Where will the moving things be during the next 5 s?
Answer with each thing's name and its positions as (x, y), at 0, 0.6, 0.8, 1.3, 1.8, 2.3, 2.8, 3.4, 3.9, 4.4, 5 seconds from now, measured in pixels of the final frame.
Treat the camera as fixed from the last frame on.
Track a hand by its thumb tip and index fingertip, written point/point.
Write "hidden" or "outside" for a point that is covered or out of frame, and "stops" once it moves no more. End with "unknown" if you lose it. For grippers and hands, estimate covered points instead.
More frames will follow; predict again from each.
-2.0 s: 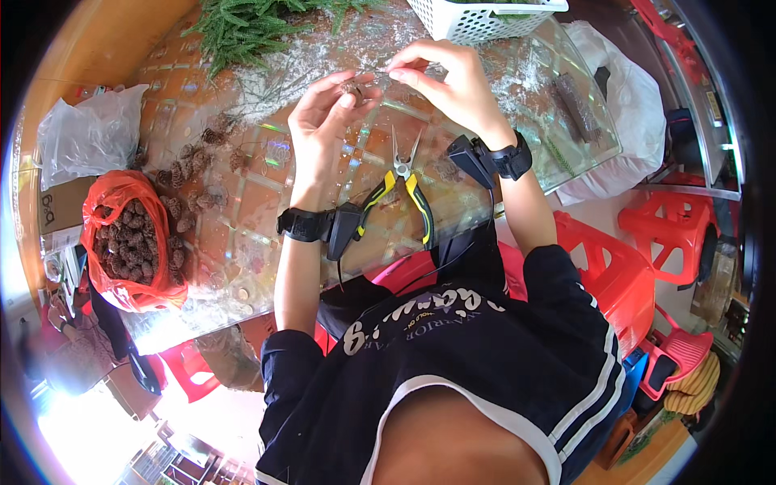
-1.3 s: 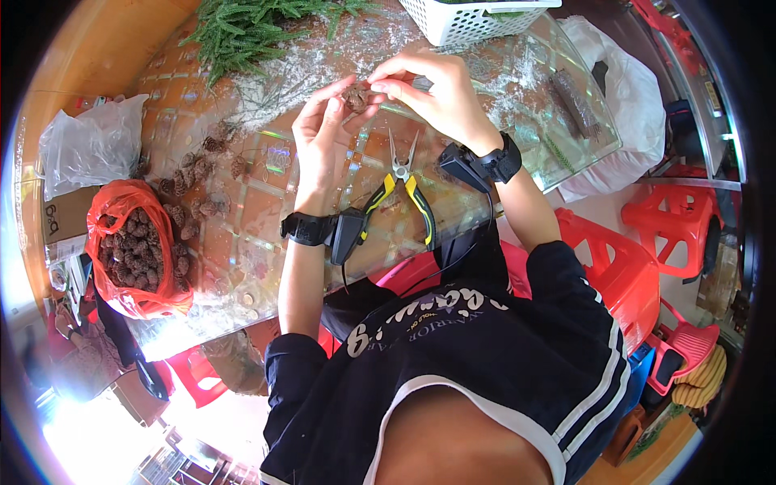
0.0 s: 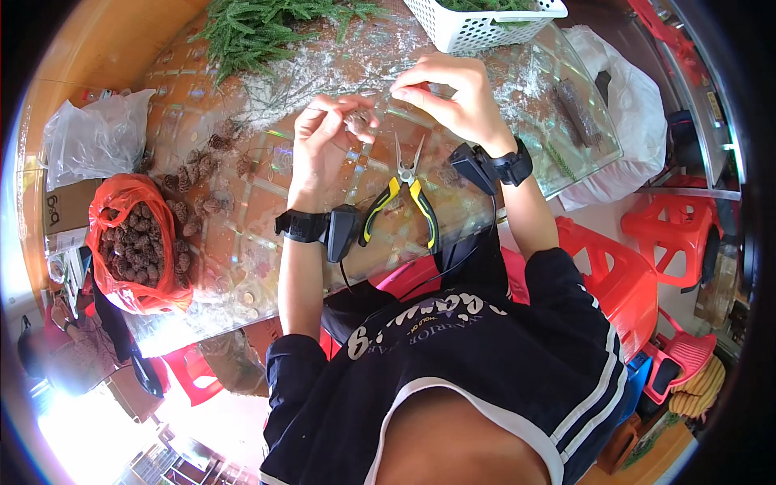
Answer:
small brown pine cone: (356, 120) (372, 115) (364, 106) (369, 116) (374, 135) (370, 132) (363, 111) (365, 107) (359, 112) (326, 95) (271, 99)
thin wire piece: (382, 96) (392, 96) (381, 90) (362, 92) (383, 97) (377, 123) (378, 105) (381, 100) (370, 93) hidden hidden
left hand: (332, 109)/(345, 115) (376, 118)/(374, 105) (366, 108)/(368, 93) (355, 105)/(370, 100) (364, 120)/(388, 104) (365, 127)/(375, 119) (379, 113)/(360, 110) (368, 113)/(366, 103) (371, 114)/(356, 107) (338, 101)/(317, 96) (258, 111)/(257, 94)
right hand: (403, 93)/(398, 86) (407, 95)/(413, 90) (396, 93)/(395, 86) (381, 97)/(362, 85) (380, 116)/(362, 111) (376, 108)/(375, 109) (382, 95)/(385, 96) (387, 92)/(385, 88) (379, 92)/(380, 83) (365, 116)/(375, 122) (365, 203)/(379, 195)

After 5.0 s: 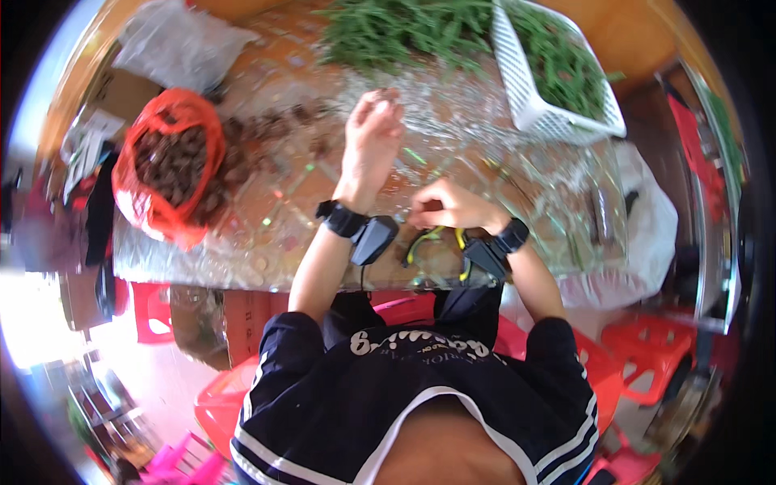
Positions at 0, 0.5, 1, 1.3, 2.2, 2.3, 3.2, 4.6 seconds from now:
small brown pine cone: (386, 102) (279, 131) hidden hidden hidden hidden hidden hidden
small brown pine cone: hidden hidden hidden hidden (409, 139) (412, 145) (428, 150) (444, 175)
thin wire piece: hidden hidden hidden hidden hidden hidden (495, 160) (498, 179)
left hand: (372, 105)/(374, 91) (292, 136)/(272, 131) (219, 194)/(205, 186) (221, 180)/(210, 173) (408, 136)/(409, 121) (413, 141)/(415, 126) (424, 156)/(430, 126) (436, 171)/(454, 157)
right hand: (414, 225)/(427, 223) (417, 214)/(431, 218) (414, 215)/(431, 216) (419, 216)/(435, 217) (535, 187)/(537, 185) (534, 186)/(536, 184) (511, 166)/(509, 154) (515, 181)/(516, 175)

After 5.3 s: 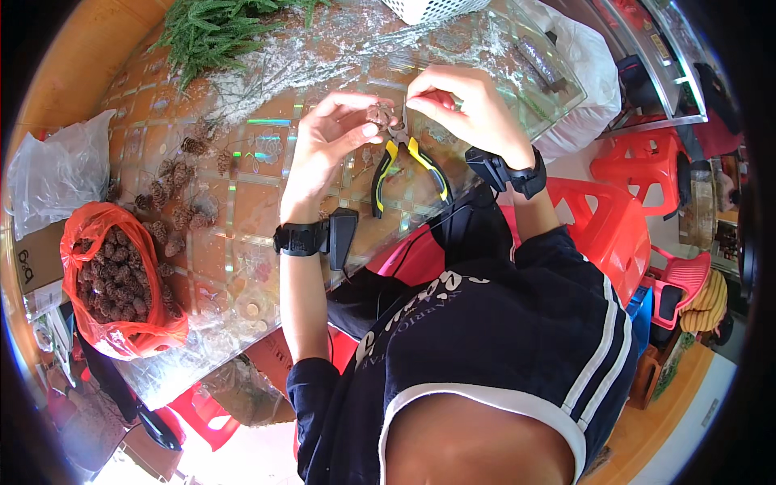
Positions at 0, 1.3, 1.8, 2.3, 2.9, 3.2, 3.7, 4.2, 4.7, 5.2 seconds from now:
small brown pine cone: (380, 116) (368, 112) (381, 132) (379, 128) (392, 150) (375, 109) (368, 106) (370, 107) (353, 108) (377, 108)
thin wire piece: (401, 109) (392, 112) (401, 123) (402, 118) (393, 130) (382, 92) (373, 92) hidden hidden hidden
left hand: (372, 125)/(373, 99) (338, 100)/(357, 108) (359, 110)/(367, 122) (360, 108)/(371, 119) (389, 129)/(392, 140) (364, 105)/(378, 96) (355, 107)/(374, 95) (368, 111)/(374, 97) (364, 103)/(347, 87) (388, 115)/(380, 102)
right hand: (414, 102)/(416, 96) (410, 113)/(412, 106) (414, 103)/(416, 97) (407, 97)/(410, 91) (401, 121)/(404, 114) (392, 84)/(386, 75) (390, 92)/(377, 69) (383, 99)/(374, 91) (368, 92)/(364, 88) (387, 82)/(390, 90)

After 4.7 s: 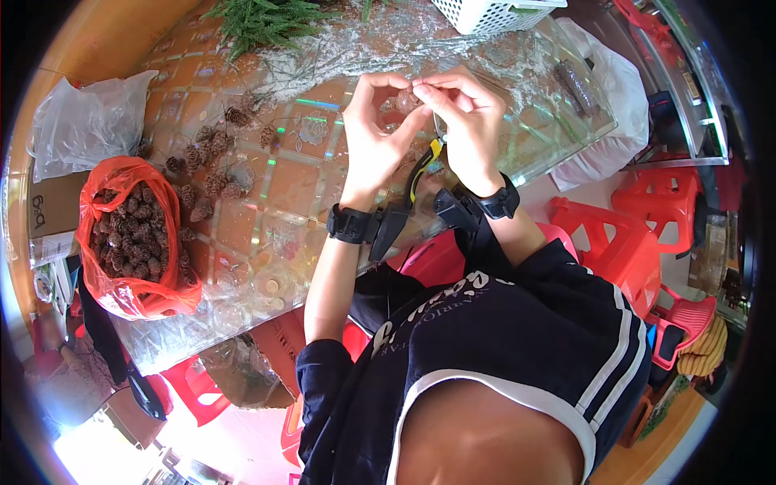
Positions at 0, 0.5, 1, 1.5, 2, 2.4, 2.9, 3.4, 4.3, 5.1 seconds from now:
small brown pine cone: (407, 103) (431, 107) (423, 94) (369, 78) (233, 156) (248, 174) stops
small brown pine cone: hidden hidden hidden hidden hidden hidden hidden hidden (262, 91) (232, 114)
left hand: (419, 100)/(404, 83) (440, 114)/(434, 101) (424, 100)/(419, 93) (365, 77)/(374, 73) (244, 143)/(221, 152) (188, 224)/(178, 237) (198, 227)/(184, 233) (185, 237)/(177, 241) (266, 89)/(256, 82) (229, 116)/(221, 116)
right hand: (424, 90)/(421, 86) (444, 84)/(446, 91) (448, 87)/(439, 78) (465, 99)/(442, 102) (430, 144)/(423, 156) (436, 143)/(432, 154) (438, 144)/(432, 156) (423, 150)/(418, 159) (510, 94)/(510, 87) (338, 57)/(340, 58)

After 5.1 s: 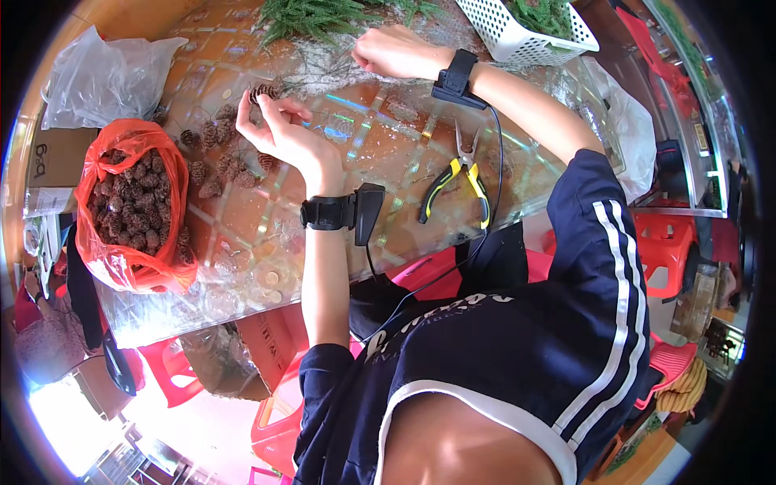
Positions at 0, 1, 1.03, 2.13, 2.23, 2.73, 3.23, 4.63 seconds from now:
small brown pine cone: (263, 96) (267, 93) (267, 93) (255, 91) (262, 90) (256, 91) (232, 102) (326, 69)
thin wire piece: hidden hidden hidden hidden hidden (406, 132) (389, 157) (404, 163)
left hand: (261, 97)/(251, 95) (263, 95)/(254, 92) (263, 95)/(253, 92) (276, 86)/(243, 85) (278, 87)/(246, 86) (270, 88)/(239, 89) (238, 99)/(216, 104) (323, 75)/(312, 64)
right hand: (374, 60)/(375, 61) (379, 60)/(381, 58) (379, 60)/(381, 58) (433, 92)/(428, 85) (436, 103)/(431, 97) (432, 126)/(421, 121) (431, 134)/(410, 139) (445, 138)/(425, 143)

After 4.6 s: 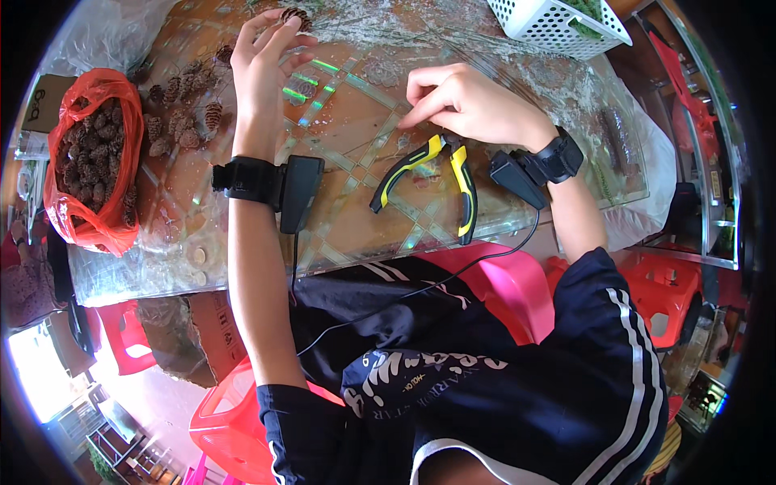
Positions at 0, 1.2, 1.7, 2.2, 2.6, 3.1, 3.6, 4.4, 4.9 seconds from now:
small brown pine cone: (295, 19) (300, 24) (301, 23) (303, 24) (302, 24) (303, 24) (306, 26) stops
thin wire piece: (373, 138) (387, 88) (397, 99) (394, 88) (401, 99) (397, 98) (400, 105) (376, 125) (360, 139)
left hand: (288, 24)/(281, 14) (290, 30)/(292, 12) (289, 28)/(292, 12) (291, 27)/(295, 10) (291, 28)/(295, 12) (291, 28)/(296, 12) (295, 29)/(299, 13) stops
right hand: (431, 113)/(404, 116) (434, 74)/(423, 74) (439, 78)/(427, 79) (441, 73)/(430, 75) (442, 74)/(430, 76) (437, 81)/(426, 82) (439, 80)/(429, 82) (430, 99)/(426, 97) (430, 125)/(398, 128)

